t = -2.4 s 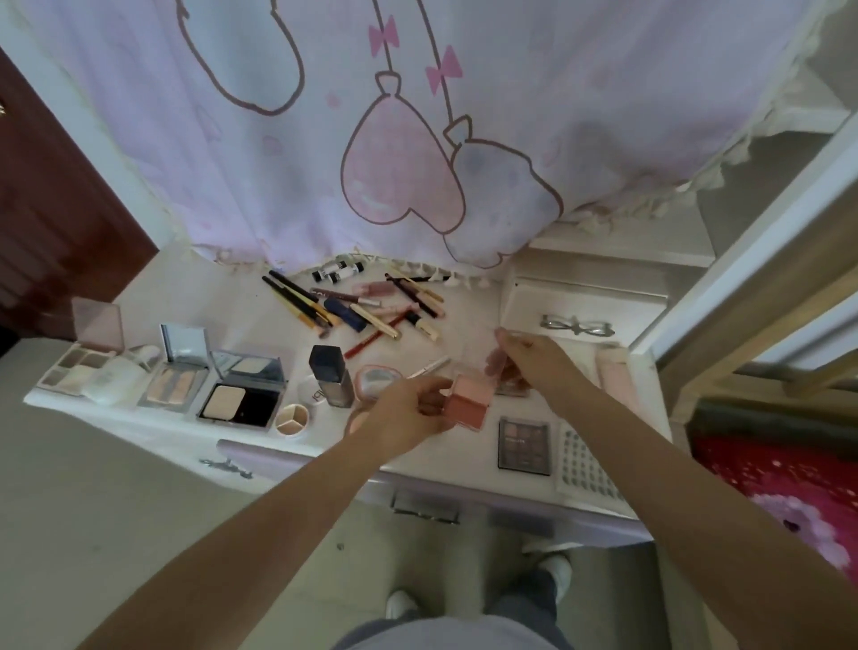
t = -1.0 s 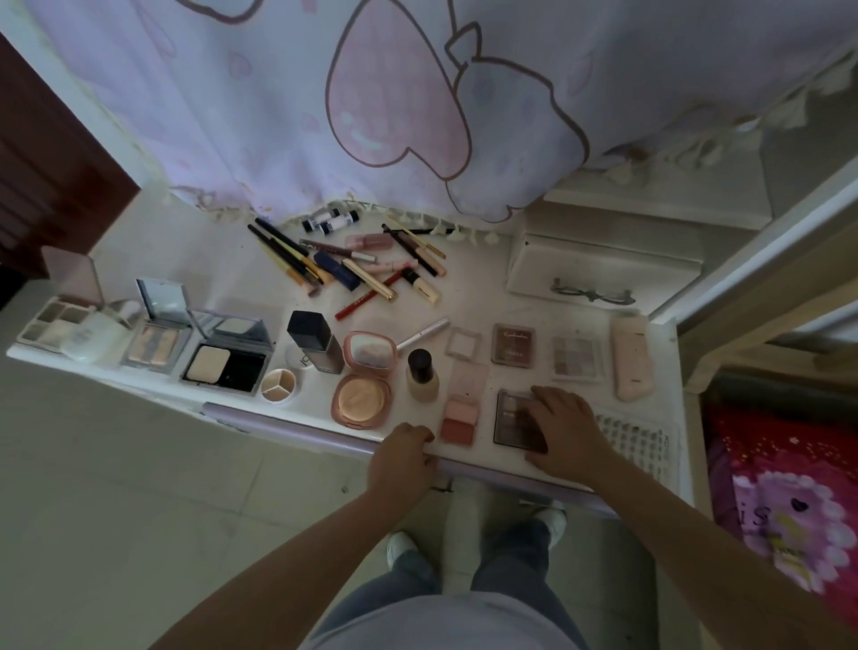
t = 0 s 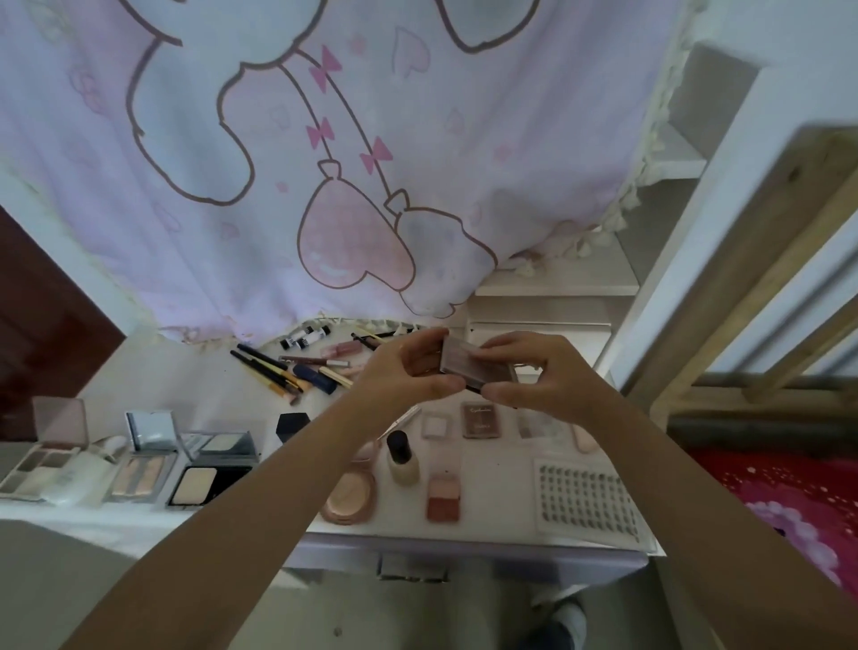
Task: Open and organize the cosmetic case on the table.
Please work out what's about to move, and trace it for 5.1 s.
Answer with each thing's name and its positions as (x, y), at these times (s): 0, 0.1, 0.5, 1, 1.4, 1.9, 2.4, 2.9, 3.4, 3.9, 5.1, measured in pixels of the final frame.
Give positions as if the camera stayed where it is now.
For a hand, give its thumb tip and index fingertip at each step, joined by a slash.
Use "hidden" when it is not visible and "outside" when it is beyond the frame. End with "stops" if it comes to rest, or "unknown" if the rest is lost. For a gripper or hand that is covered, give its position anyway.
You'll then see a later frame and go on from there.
black nine-pan eyeshadow palette: (476, 365) (469, 368) (463, 405) (470, 436) (484, 493) (496, 501) (500, 500) (508, 498) stops
clear false eyelash box: (587, 501) (587, 501) (587, 501) (587, 501) (587, 501) (587, 501) (587, 501) (587, 491) (619, 451) (619, 359) (632, 487)
left hand: (450, 390)/(452, 335) (442, 395)/(447, 342) (436, 419)/(439, 358) (441, 455)/(447, 406) (461, 523)/(457, 479) (481, 528)/(461, 509) (474, 528)/(459, 525) (548, 527)/(528, 506) (574, 478)/(536, 447) (557, 348)/(529, 320) (604, 517)/(550, 464)
right hand: (475, 393)/(465, 349) (467, 394)/(455, 347) (473, 395)/(457, 359) (502, 353)/(487, 384) (504, 405)/(501, 435) (496, 443)/(498, 456) (512, 438)/(506, 440) (604, 551)/(578, 467) (631, 493)/(586, 441) (622, 392)/(548, 347) (623, 385)/(619, 389)

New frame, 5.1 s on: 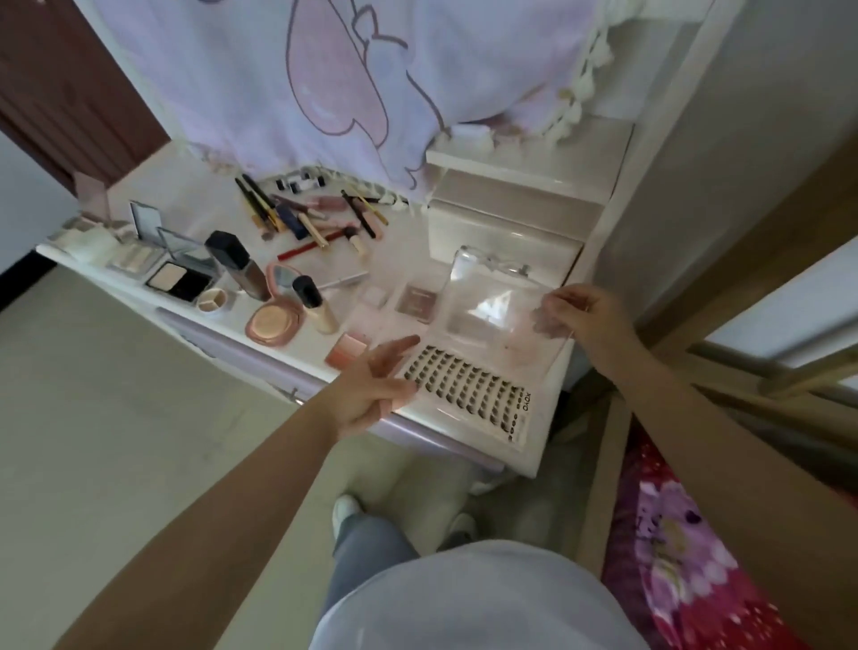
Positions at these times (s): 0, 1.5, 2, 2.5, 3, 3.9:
clear false eyelash box: (468, 387) (470, 426) (469, 422) (460, 436) (470, 422) (484, 407)
peach cosmetic tube: (526, 344) (526, 344) (499, 308) (465, 297) (444, 297) (437, 310)
white translucent eyeshadow palette: (468, 326) (468, 326) (468, 326) (433, 307) (403, 298) (403, 298)
brown four-pan eyeshadow palette: (417, 303) (417, 303) (417, 303) (390, 294) (363, 283) (363, 283)
left hand: (427, 402)/(427, 350) (430, 446)/(424, 411) (436, 444)/(433, 408) (432, 447)/(431, 414) (435, 443)/(431, 398) (400, 410)/(397, 385)
right hand: (542, 301)/(536, 304) (539, 317)/(544, 346) (495, 309)/(503, 300) (460, 304)/(474, 279) (468, 283)/(459, 273) (449, 299)/(438, 286)

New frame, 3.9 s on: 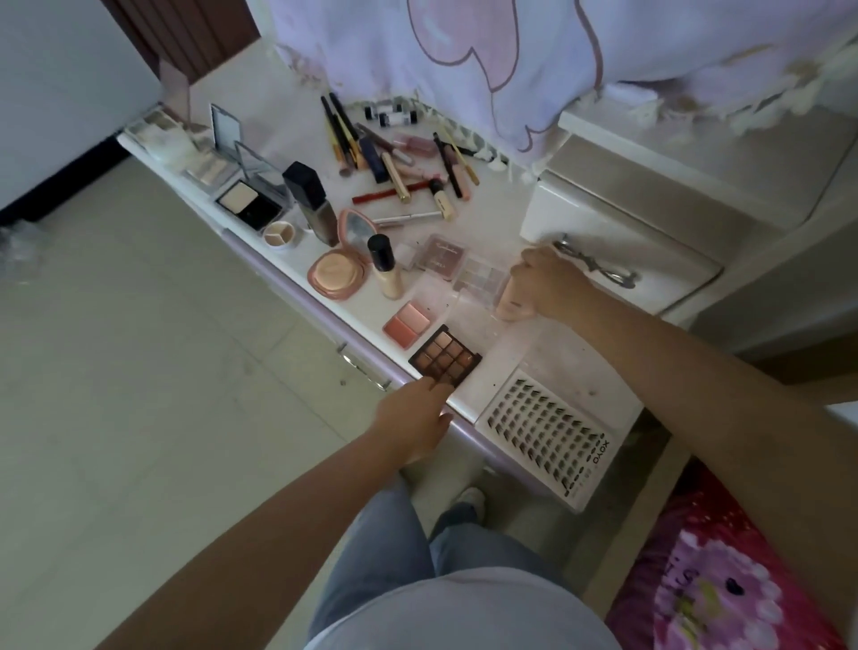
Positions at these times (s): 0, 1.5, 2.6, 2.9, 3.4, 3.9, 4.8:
peach cosmetic tube: (513, 298) (623, 362) (607, 346) (611, 304) (586, 276) (578, 286) (518, 281)
left hand: (453, 403)/(453, 373) (482, 390)/(478, 391) (577, 343)/(572, 345) (566, 288)/(572, 312) (551, 276)/(545, 289) (534, 282)/(550, 279) (490, 282)/(498, 274)
right hand: (531, 290)/(521, 271) (630, 391)/(644, 358) (652, 284)/(650, 334) (683, 238)/(657, 266) (679, 202)/(644, 266) (636, 277)/(637, 242) (560, 300)/(558, 270)

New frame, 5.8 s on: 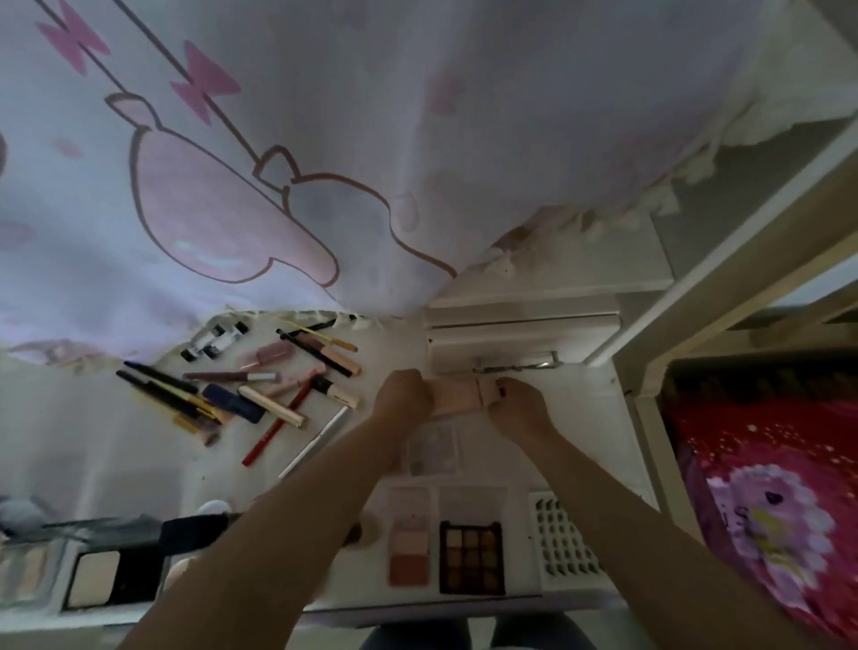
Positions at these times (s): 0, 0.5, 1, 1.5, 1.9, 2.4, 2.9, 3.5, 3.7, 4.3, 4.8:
white translucent eyeshadow palette: (433, 452) (431, 451) (434, 433) (417, 355) (413, 357) (414, 340) (414, 319) (415, 322) (415, 330) (438, 389) (443, 388)
left hand: (415, 386)/(412, 391) (406, 402)/(398, 381) (395, 411)/(390, 387) (398, 365)/(397, 297) (404, 384)/(378, 277) (381, 345)/(374, 314) (393, 333)/(377, 315) (396, 333)/(392, 292) (399, 339)/(399, 298) (417, 410)/(421, 339) (429, 405)/(439, 343)
right hand: (495, 391)/(491, 399) (451, 473)/(429, 424) (445, 461)/(438, 408) (433, 392)/(421, 335) (455, 398)/(427, 324) (489, 335)/(451, 315) (469, 313)/(442, 294) (477, 334)/(458, 308) (461, 348)/(455, 310) (443, 426)/(441, 377) (446, 412)/(450, 374)

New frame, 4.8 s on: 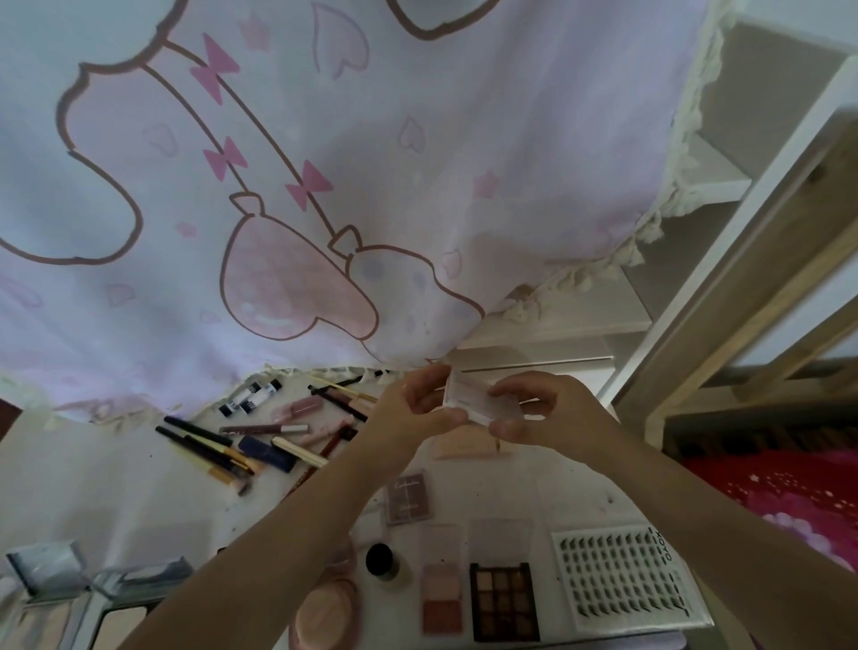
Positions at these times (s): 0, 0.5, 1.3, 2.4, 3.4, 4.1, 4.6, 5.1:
white translucent eyeshadow palette: (481, 399) (474, 394) (479, 381) (478, 442) (468, 495) stops
brown four-pan eyeshadow palette: (408, 497) (408, 497) (408, 497) (408, 497) (423, 507) (427, 450) (464, 379) (442, 404)
left hand: (469, 417)/(473, 366) (459, 426)/(456, 362) (467, 418)/(460, 384) (448, 458)/(455, 414) (433, 469)/(436, 451) (431, 473)/(422, 414) (456, 414)/(445, 345) (431, 438)/(426, 372)
right hand: (482, 425)/(485, 391) (474, 429)/(478, 377) (500, 376)/(482, 374) (519, 390)/(494, 414) (543, 475)/(554, 478) (480, 452)/(473, 432) (469, 410)/(460, 374) (443, 429)/(437, 394)

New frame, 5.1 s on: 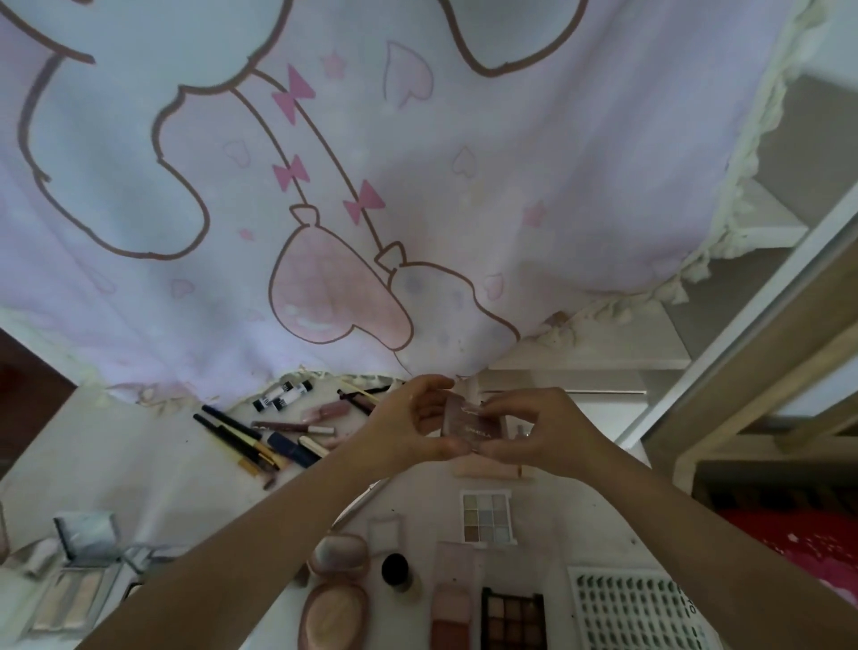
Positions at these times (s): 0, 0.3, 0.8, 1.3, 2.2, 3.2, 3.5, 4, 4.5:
brown four-pan eyeshadow palette: (472, 422) (460, 415) (466, 413) (459, 442) (429, 518) stops
small clear square compact: (385, 535) (385, 535) (385, 535) (385, 535) hidden (408, 447) (443, 409) (456, 414) (436, 426)
left hand: (457, 454)/(457, 388) (452, 446)/(444, 381) (448, 439)/(450, 393) (428, 470)/(442, 414) (404, 526)/(410, 485) (417, 463)/(411, 426) (449, 427)/(444, 398) (447, 421)/(445, 396) (426, 438)/(422, 410)
right hand: (471, 447)/(467, 412) (461, 441)/(459, 408) (462, 431)/(459, 414) (500, 359)/(481, 400) (443, 465)/(441, 474) (465, 442)/(456, 434) (465, 417)/(452, 390) (468, 420)/(464, 410) (463, 397)/(453, 413)

